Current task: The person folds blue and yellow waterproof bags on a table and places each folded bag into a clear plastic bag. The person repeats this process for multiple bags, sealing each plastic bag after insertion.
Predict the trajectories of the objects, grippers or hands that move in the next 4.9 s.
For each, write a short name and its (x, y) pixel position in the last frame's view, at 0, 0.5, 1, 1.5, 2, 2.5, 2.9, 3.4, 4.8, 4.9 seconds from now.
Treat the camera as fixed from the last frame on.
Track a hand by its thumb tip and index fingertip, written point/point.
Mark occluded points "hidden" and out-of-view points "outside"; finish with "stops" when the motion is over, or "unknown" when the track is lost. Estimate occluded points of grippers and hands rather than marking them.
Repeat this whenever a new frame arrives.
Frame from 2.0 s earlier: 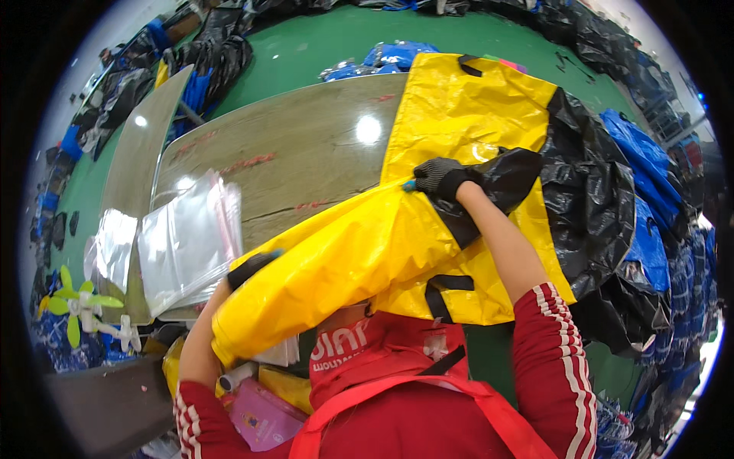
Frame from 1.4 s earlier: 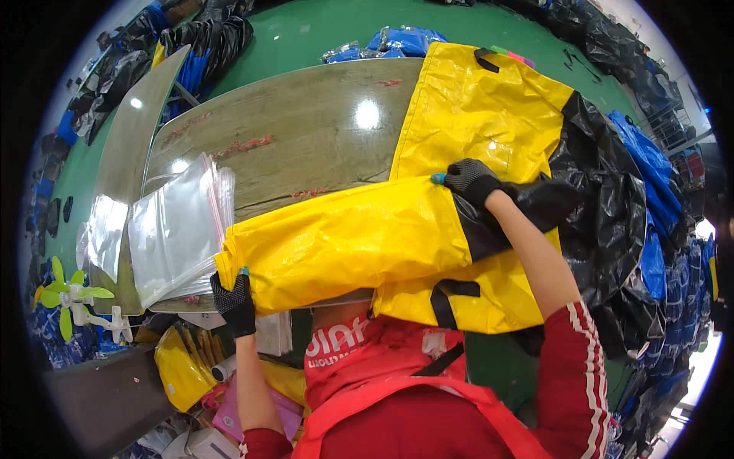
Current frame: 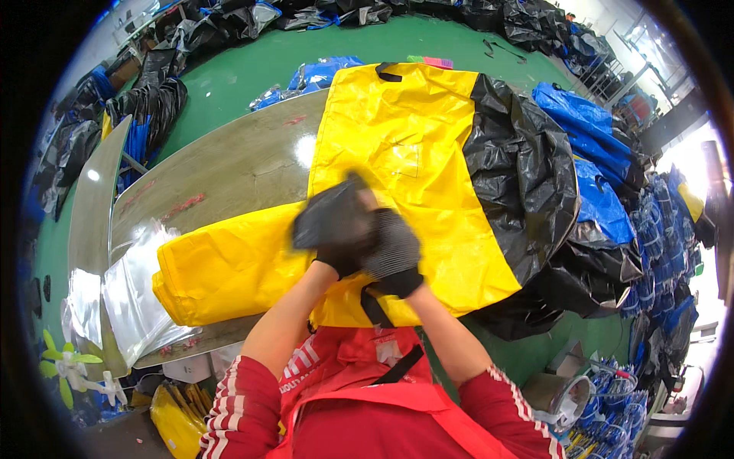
yellow and black waterproof bag: (275, 252) (259, 266) (264, 275) (256, 274) (317, 260) (317, 256) (325, 266) (297, 245) (318, 272) (313, 280)
left hand: (373, 227)/(360, 200) (320, 260)/(307, 222) (209, 294)/(172, 276) (178, 318)/(177, 302) (357, 276)/(349, 225) (353, 256)/(344, 212) (316, 213)/(328, 201) (234, 292)/(249, 259) (241, 286)/(240, 283) (237, 287)/(234, 282)
right hand: (364, 240)/(371, 205) (302, 244)/(306, 212) (267, 269)/(264, 232) (252, 283)/(251, 262) (295, 299)/(286, 275) (338, 280)/(346, 248) (370, 296)/(358, 256) (361, 190)/(356, 204) (350, 269)/(347, 241) (344, 275)/(343, 248)

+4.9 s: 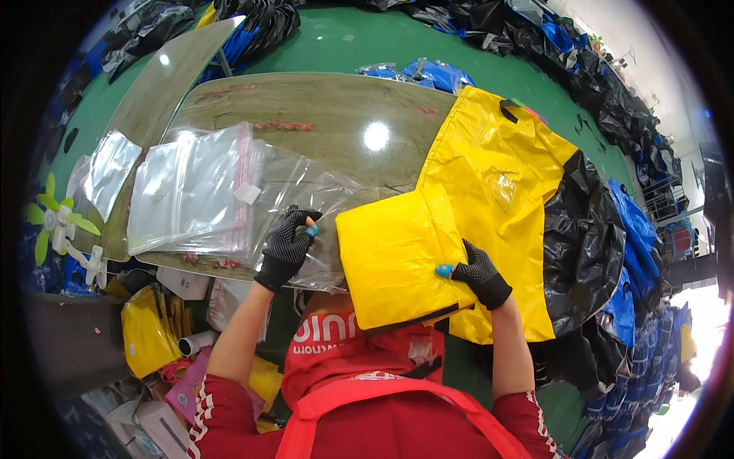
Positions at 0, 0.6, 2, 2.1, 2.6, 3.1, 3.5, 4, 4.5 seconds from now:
yellow and black waterproof bag: (401, 259) (327, 319) (337, 326) (337, 324) (369, 328) (388, 328) (388, 335) (376, 333) (377, 319)
clear plastic bag: (310, 212) (302, 221) (328, 221) (328, 220) (367, 234) (405, 236) (396, 244) (393, 275) (379, 273)
left hand: (312, 230)/(310, 223) (304, 276)/(311, 266) (297, 321)/(302, 306) (296, 319)/(299, 303) (333, 340)/(331, 325) (322, 369)/(319, 343) (352, 346)/(346, 315) (336, 351)/(340, 310) (342, 327)/(343, 297)
right hand: (440, 268)/(439, 244) (373, 301)/(388, 284) (394, 342)/(401, 341) (410, 306)/(416, 303) (411, 356)/(407, 330) (424, 366)/(424, 335) (428, 339)/(426, 324) (413, 377)/(407, 345) (417, 339)/(415, 314)

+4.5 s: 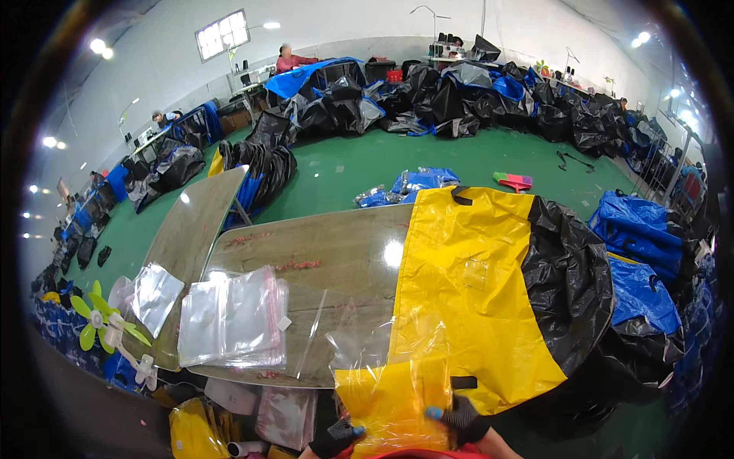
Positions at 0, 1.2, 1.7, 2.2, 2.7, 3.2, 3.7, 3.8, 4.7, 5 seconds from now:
yellow and black waterproof bag: (396, 404) (394, 411) (419, 380) (416, 385) (413, 400) (402, 413) (421, 375) (436, 382) (398, 408) (398, 406)
clear plastic bag: (390, 367) (394, 411) (419, 380) (412, 372) (412, 388) (399, 399) (436, 339) (446, 346) (398, 387) (399, 383)
left hand: (367, 415)/(367, 392) (364, 417)/(366, 402) (367, 360)/(360, 331) (361, 327)/(355, 298) (349, 355)/(354, 330) (340, 378)/(340, 379) (416, 412)/(422, 314) (384, 331)/(351, 253) (354, 351)/(358, 353) (337, 317)/(350, 315)
right hand: (429, 412)/(429, 394) (429, 414)/(428, 395) (455, 325)/(441, 303) (446, 341)/(440, 334) (449, 325)/(449, 319) (443, 355)/(437, 354) (422, 242)/(397, 256) (395, 267)/(374, 266) (433, 337)/(435, 342) (448, 303)/(451, 298)

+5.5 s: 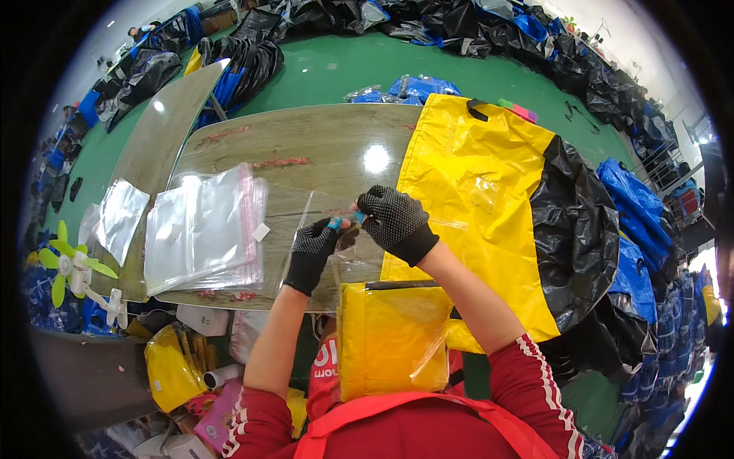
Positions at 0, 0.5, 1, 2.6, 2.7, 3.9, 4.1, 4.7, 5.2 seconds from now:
yellow and black waterproof bag: (393, 339) (393, 336) (387, 337) (413, 96) stops
yellow and black waterproof bag: (502, 218) (502, 218) (502, 218) (502, 218) (502, 218) (419, 268) (424, 258) (369, 264) (370, 257)
clear plastic bag: (393, 312) (393, 310) (390, 315) (413, 96) stops
left hand: (336, 224)/(347, 225) (341, 223)/(347, 220) (347, 236)/(353, 233) (312, 304)/(321, 293) (314, 295)/(320, 281) (312, 171)/(339, 156) (319, 195)/(324, 187) (258, 200)/(247, 199) (445, 260)/(453, 234)
right hand: (365, 217)/(360, 208) (353, 224)/(354, 218) (362, 239)/(361, 228) (475, 314)/(466, 295) (482, 312)/(473, 292) (385, 415)/(357, 394) (420, 386)/(404, 369) (533, 232)/(533, 235) (502, 204)/(531, 190)

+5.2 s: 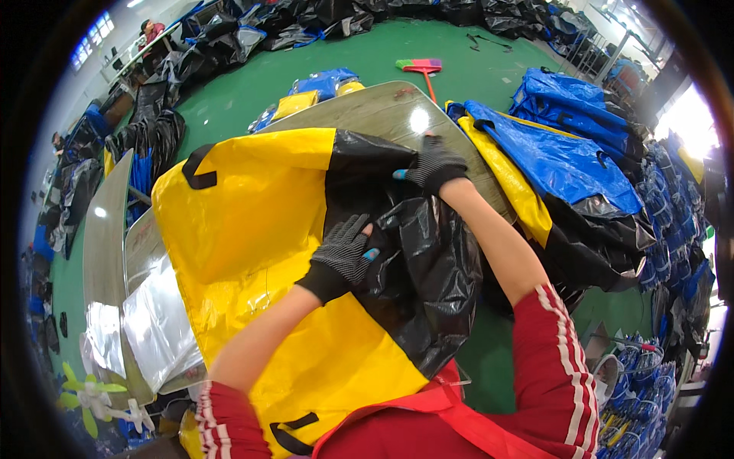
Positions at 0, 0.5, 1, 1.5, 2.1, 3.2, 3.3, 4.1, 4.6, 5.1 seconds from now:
yellow and black waterproof bag: (315, 275) (339, 266) (330, 261) (328, 265) (338, 259) (355, 285) (355, 288) (341, 270) (334, 245) (330, 250)
left hand: (368, 255)/(365, 226) (396, 267)/(391, 233) (256, 399)/(240, 390) (339, 362)/(334, 329) (345, 217)/(339, 188) (305, 261)/(295, 230) (302, 257)/(292, 229) (360, 233)/(349, 202) (310, 317)/(310, 276) (232, 340)/(226, 335)
right hand: (405, 170)/(435, 140) (484, 207)/(482, 213) (407, 199)/(408, 164) (391, 197)/(389, 160) (361, 162)/(364, 149) (405, 233)/(401, 196) (412, 236)/(409, 203) (433, 233)/(418, 203) (385, 209)/(386, 207) (418, 220)/(412, 210)

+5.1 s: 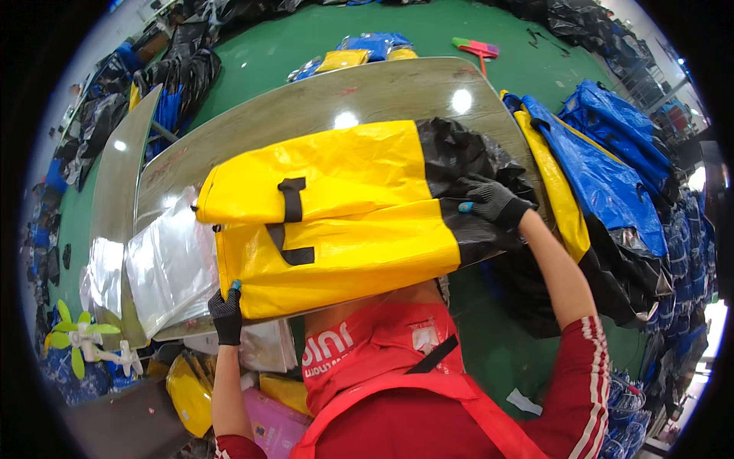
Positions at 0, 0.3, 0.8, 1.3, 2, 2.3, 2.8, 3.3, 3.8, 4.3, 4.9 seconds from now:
yellow and black waterproof bag: (361, 218) (372, 209) (385, 209) (380, 209) (389, 227) (383, 230) (394, 222) (410, 220) (399, 217) (359, 226) (330, 228)
left hand: (238, 294)/(232, 288) (277, 233)/(264, 201) (379, 210)/(379, 175) (369, 220)/(369, 172) (390, 262)/(404, 231) (268, 264)/(264, 233) (301, 208)/(279, 172) (470, 261)/(476, 201) (483, 250)/(482, 192) (459, 247)/(467, 219) (365, 239)/(369, 207)
right hand: (459, 207)/(454, 194) (454, 210)/(452, 198) (451, 200)/(467, 164) (462, 204)/(460, 202) (430, 192)/(446, 185) (453, 178)/(466, 181) (448, 182)/(460, 180) (499, 195)/(494, 182) (518, 234)/(523, 242) (444, 230)/(460, 198) (380, 215)/(399, 182)

